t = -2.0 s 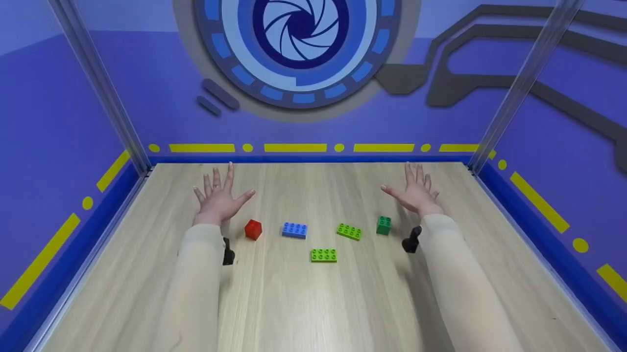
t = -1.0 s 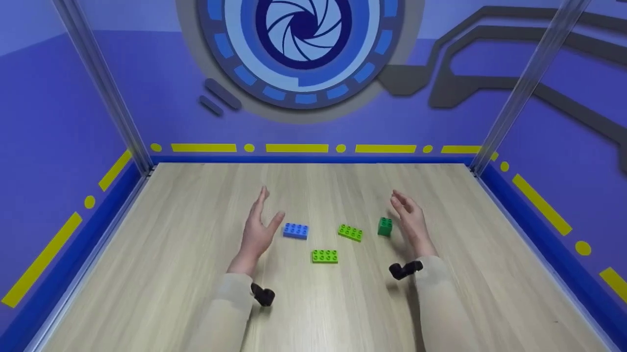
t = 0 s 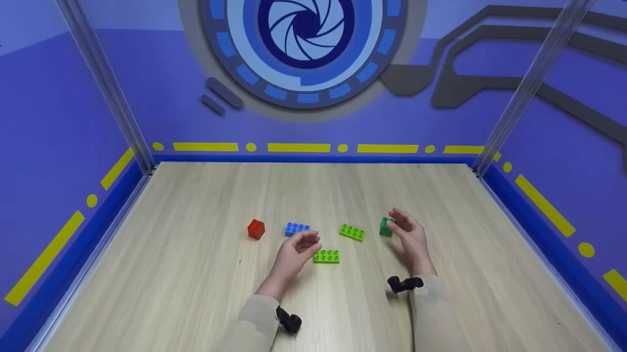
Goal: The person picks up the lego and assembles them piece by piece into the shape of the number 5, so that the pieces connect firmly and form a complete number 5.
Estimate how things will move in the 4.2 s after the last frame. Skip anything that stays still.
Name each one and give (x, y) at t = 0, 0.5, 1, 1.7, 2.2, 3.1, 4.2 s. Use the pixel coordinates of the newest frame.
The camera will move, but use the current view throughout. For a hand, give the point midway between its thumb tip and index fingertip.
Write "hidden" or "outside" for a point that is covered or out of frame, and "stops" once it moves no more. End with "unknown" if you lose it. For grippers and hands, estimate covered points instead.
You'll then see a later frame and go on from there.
dark green square brick: (385, 227) (385, 227) (387, 226) (384, 226) (364, 229) (336, 246) (335, 250)
left hand: (322, 242) (324, 251) stops
right hand: (393, 218) (392, 224) (393, 226) (391, 228) (371, 230) (343, 247) (341, 251)

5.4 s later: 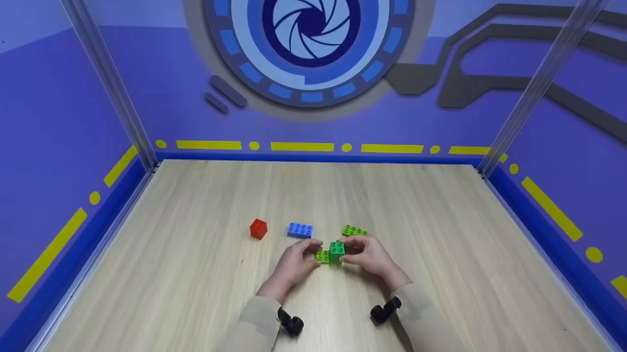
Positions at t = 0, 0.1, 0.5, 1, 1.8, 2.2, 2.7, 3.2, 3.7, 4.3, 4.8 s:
left hand: (325, 255) (324, 255) (325, 255) (325, 256) (325, 256) (324, 256) (325, 256) (322, 249) (311, 238) (298, 230) (300, 232)

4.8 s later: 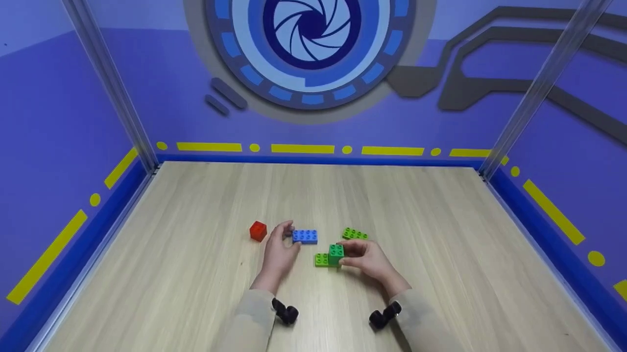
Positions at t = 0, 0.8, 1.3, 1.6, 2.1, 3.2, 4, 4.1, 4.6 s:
blue rectangular brick: (305, 237) (307, 236) (309, 234) (313, 234) (325, 241) (330, 246) stops
left hand: (300, 235) (304, 239) (307, 239) (310, 238) (320, 244) (326, 248) stops

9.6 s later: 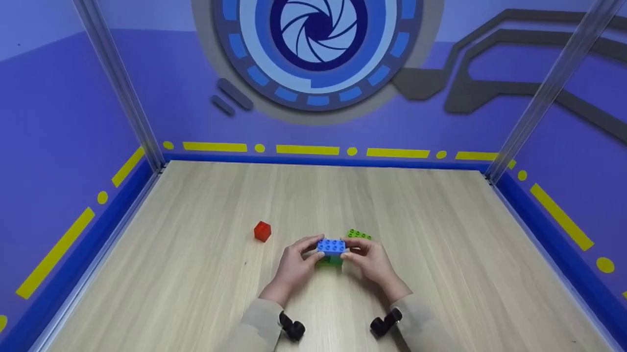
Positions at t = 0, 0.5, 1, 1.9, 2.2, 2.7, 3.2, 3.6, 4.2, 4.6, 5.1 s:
left hand: (326, 247) (327, 247) (327, 247) (327, 247) (327, 247) (326, 247) (324, 244) (308, 234) (279, 225) (266, 224) (263, 229)

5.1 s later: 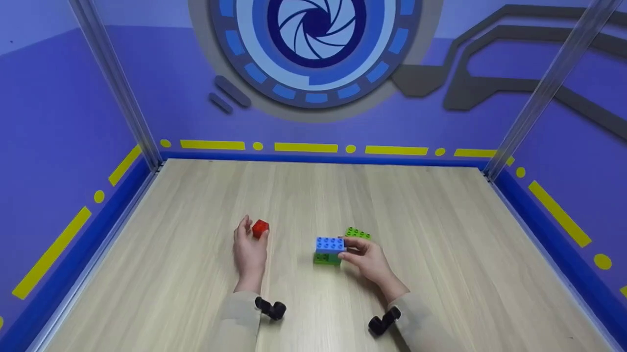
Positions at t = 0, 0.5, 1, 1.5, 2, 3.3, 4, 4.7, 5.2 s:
red square brick: (260, 229) (260, 228) (269, 223) (280, 224) (294, 228) (318, 234) (322, 236) stops
left hand: (261, 227) (263, 231) (274, 226) (283, 227) (296, 229) (319, 235) stops

